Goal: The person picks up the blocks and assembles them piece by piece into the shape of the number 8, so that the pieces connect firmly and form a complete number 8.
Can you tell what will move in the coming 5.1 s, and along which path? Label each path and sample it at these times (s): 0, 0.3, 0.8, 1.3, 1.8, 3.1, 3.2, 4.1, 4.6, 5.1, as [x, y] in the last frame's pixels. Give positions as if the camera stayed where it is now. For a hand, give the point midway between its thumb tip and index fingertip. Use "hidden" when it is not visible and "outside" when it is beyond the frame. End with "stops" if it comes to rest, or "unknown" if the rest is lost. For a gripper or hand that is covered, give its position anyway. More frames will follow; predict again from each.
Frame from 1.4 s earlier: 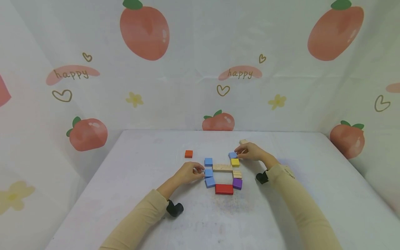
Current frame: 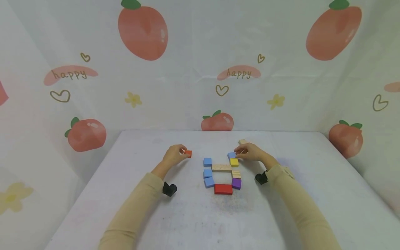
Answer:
small orange-red block: [188, 153] [188, 154] [188, 154] [188, 154] [189, 152] [202, 151] [203, 151] [207, 153] stops
left hand: [185, 154] [184, 154] [183, 154] [184, 154] [185, 153] [198, 151] [199, 151] [203, 153] stops

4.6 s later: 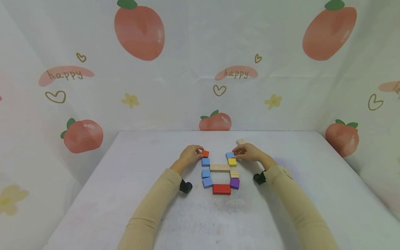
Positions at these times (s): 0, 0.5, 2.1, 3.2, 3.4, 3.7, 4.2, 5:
left hand: [201, 154] [202, 154] [201, 154] [201, 154] [200, 155] [199, 158] [201, 163] [201, 163]

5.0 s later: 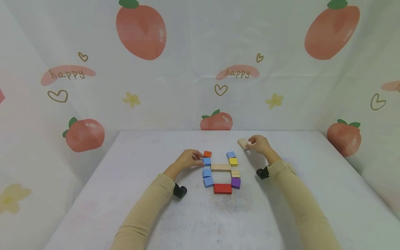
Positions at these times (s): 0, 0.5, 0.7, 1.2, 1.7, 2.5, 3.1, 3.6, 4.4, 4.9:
plain wooden rectangular block: [243, 144] [244, 144] [244, 144] [243, 144] [243, 143] [230, 142] [223, 144] [220, 146] [218, 148] [218, 149]
right hand: [247, 144] [246, 147] [246, 148] [246, 148] [247, 146] [234, 144] [226, 145] [224, 147] [222, 149] [221, 150]

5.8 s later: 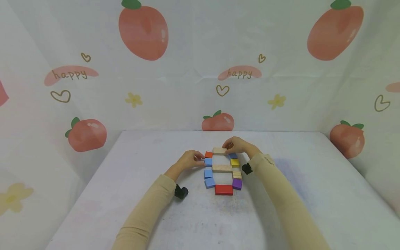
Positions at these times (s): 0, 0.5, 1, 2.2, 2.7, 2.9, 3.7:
left hand: [203, 163] [203, 162] [201, 156] [204, 155] stops
right hand: [223, 152] [223, 151] [231, 153] stops

